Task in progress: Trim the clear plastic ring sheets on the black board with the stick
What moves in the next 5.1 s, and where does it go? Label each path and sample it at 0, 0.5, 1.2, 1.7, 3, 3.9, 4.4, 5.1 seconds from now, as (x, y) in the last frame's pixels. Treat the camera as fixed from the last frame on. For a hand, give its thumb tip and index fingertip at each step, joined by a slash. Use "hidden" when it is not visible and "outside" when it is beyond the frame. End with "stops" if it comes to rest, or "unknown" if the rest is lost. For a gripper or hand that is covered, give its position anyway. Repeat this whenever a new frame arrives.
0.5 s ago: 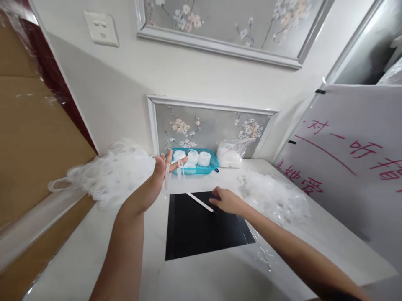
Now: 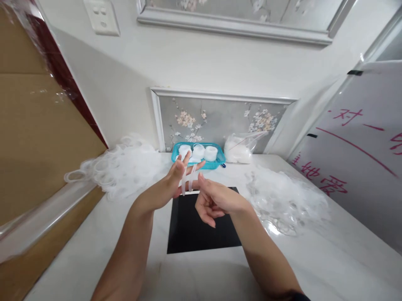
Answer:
bunch of translucent white rings: (188, 177) (196, 171) (208, 193) (212, 215) (217, 220) (218, 220) (208, 215) (208, 219)
left hand: (182, 158)/(191, 152) (178, 170)/(207, 182) (213, 232)/(211, 218) (221, 241)/(233, 215) (216, 209)/(213, 218) (212, 207)/(207, 222) (214, 212)/(211, 219) (217, 213)/(210, 227)
right hand: (196, 171)/(174, 207) (202, 176)/(193, 162) (191, 207)/(193, 160) (192, 259)/(186, 166) (195, 275)/(187, 168) (195, 266)/(189, 168) (189, 255)/(182, 172) (189, 262)/(181, 173)

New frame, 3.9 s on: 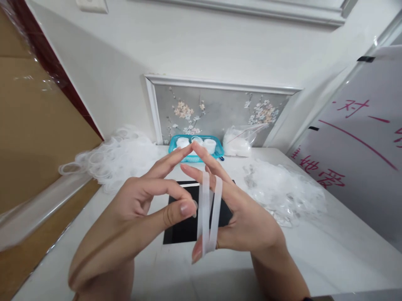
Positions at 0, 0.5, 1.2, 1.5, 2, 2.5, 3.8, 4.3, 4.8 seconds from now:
bunch of translucent white rings: (209, 214) (199, 208) (200, 212) (200, 212) (198, 213) (190, 184) (187, 155) (189, 150) (192, 154)
left hand: (203, 201)/(198, 216) (207, 205)/(203, 212) (208, 207)/(201, 221) (205, 208)/(201, 224) (204, 201)/(198, 219) (201, 189)/(191, 197) (166, 154)/(188, 150) (174, 149)/(187, 142) (191, 154)/(192, 146)
right hand: (185, 260)/(178, 159) (179, 248)/(172, 163) (179, 256)/(171, 165) (180, 258)/(171, 167) (181, 255)/(170, 167) (185, 197)/(178, 157) (197, 181)/(181, 160) (193, 180)/(179, 165) (191, 183)/(177, 163)

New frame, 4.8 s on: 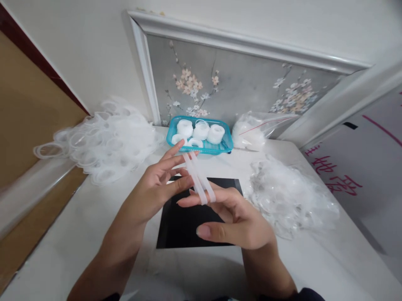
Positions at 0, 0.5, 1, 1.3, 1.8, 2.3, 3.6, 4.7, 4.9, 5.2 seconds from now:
white stick knife: (183, 183) (183, 183) (183, 183) (183, 183) (183, 183) (183, 183) (183, 183) (177, 183) (180, 187) (182, 192)
bunch of translucent white rings: (199, 178) (219, 179) (218, 186) (220, 184) (216, 171) (193, 138) (191, 141) stops
left hand: (197, 179)/(199, 156) (210, 198)/(210, 201) (203, 198)/(208, 215) (206, 202)/(214, 212) (202, 190)/(206, 181) (189, 198)/(192, 172) (173, 187)/(173, 167) (141, 159)/(138, 155) (138, 154)/(130, 144) (138, 146)/(132, 141)
right hand: (195, 239)/(175, 201) (234, 203)/(217, 161) (254, 198)/(218, 162) (230, 191)/(216, 157) (217, 158)/(213, 156) (191, 138)/(192, 132) (196, 144)/(191, 144) (187, 189)/(188, 180) (183, 186)/(181, 177) (185, 185)/(187, 183)

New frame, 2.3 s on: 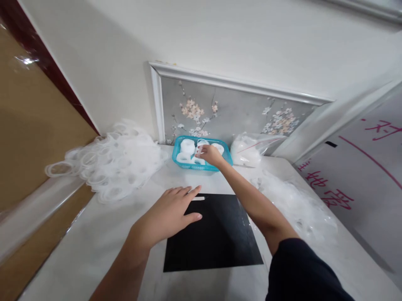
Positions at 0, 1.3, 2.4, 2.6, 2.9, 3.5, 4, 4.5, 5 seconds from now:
white stick knife: (195, 198) (195, 198) (185, 198) (188, 203) (191, 207) (229, 246) (257, 260) (350, 252) outside
clear plastic ring sheet: hidden (119, 164) (119, 164) (119, 164) (117, 165) (99, 120) (69, 18) outside (258, 228)
left hand: (199, 213)/(200, 187) (185, 202)/(183, 183) (149, 176)/(146, 172) (147, 171)/(140, 161) (147, 163)/(142, 159) (5, 12)/(20, 21) outside (254, 189)/(232, 182) (201, 179)/(200, 182)
right hand: (197, 156)/(197, 150) (200, 161)/(196, 161) (193, 205)/(193, 197) (189, 202)/(187, 193) (191, 202)/(193, 199) (212, 239)/(222, 237) (223, 242)/(234, 233) (236, 191)/(259, 187) (297, 158)/(326, 173)

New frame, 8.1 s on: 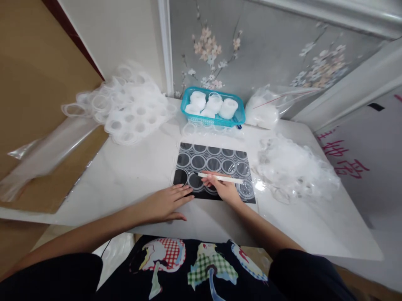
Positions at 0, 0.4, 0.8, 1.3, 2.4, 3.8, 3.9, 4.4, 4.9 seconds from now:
white stick knife: (221, 178) (220, 174) (209, 188) (238, 181) (223, 202) (258, 191) (319, 183) (329, 181) (261, 192)
clear plastic disc: (196, 180) (196, 180) (196, 180) (217, 172) hidden hidden hidden hidden hidden
clear plastic disc: (212, 182) (212, 182) (212, 182) (212, 182) (212, 182) (241, 177) (275, 168) hidden hidden
left hand: (186, 220)/(195, 198) (191, 223)/(199, 199) (192, 225)/(198, 199) (200, 219)/(201, 199) (212, 214)/(211, 199) (223, 219)/(223, 203) (222, 217)/(221, 204) (222, 211)/(221, 202) (225, 210)/(223, 200)
right hand: (207, 175)/(201, 176) (203, 183)/(202, 185) (199, 191)/(196, 193) (225, 175)/(219, 177) (224, 183)/(218, 184) (256, 181)/(247, 179) (282, 175)/(271, 172) (310, 169)/(304, 170) (242, 188)/(235, 187)

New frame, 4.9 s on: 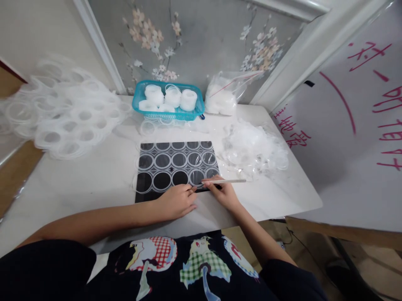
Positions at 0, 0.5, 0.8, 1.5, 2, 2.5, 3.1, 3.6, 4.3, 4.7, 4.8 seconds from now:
white stick knife: (224, 181) (221, 184) (219, 190) (238, 181) (229, 190) (275, 149) (216, 167) (211, 176) (158, 157) (158, 180) (167, 167)
clear plastic disc: (197, 177) (197, 177) (197, 177) (215, 175) hidden hidden hidden hidden hidden hidden hidden
clear plastic disc: (212, 174) (212, 174) (212, 174) (212, 174) (212, 174) (250, 153) hidden hidden hidden hidden hidden
left hand: (196, 206)/(194, 197) (196, 204)/(193, 197) (195, 204)/(193, 196) (207, 207)/(207, 195) (208, 209)/(207, 194) (193, 186)/(195, 179) (148, 146)/(148, 146) (148, 156)/(151, 150) (151, 192)/(153, 182) stops
right hand: (206, 182)/(202, 182) (204, 185)/(199, 185) (203, 189)/(197, 188) (221, 182)/(215, 181) (217, 185)/(212, 184) (259, 145)/(255, 148) (204, 171)/(202, 177) (199, 181)/(198, 188) (144, 168)/(144, 171) (148, 172)/(144, 174) (159, 151)/(155, 152)

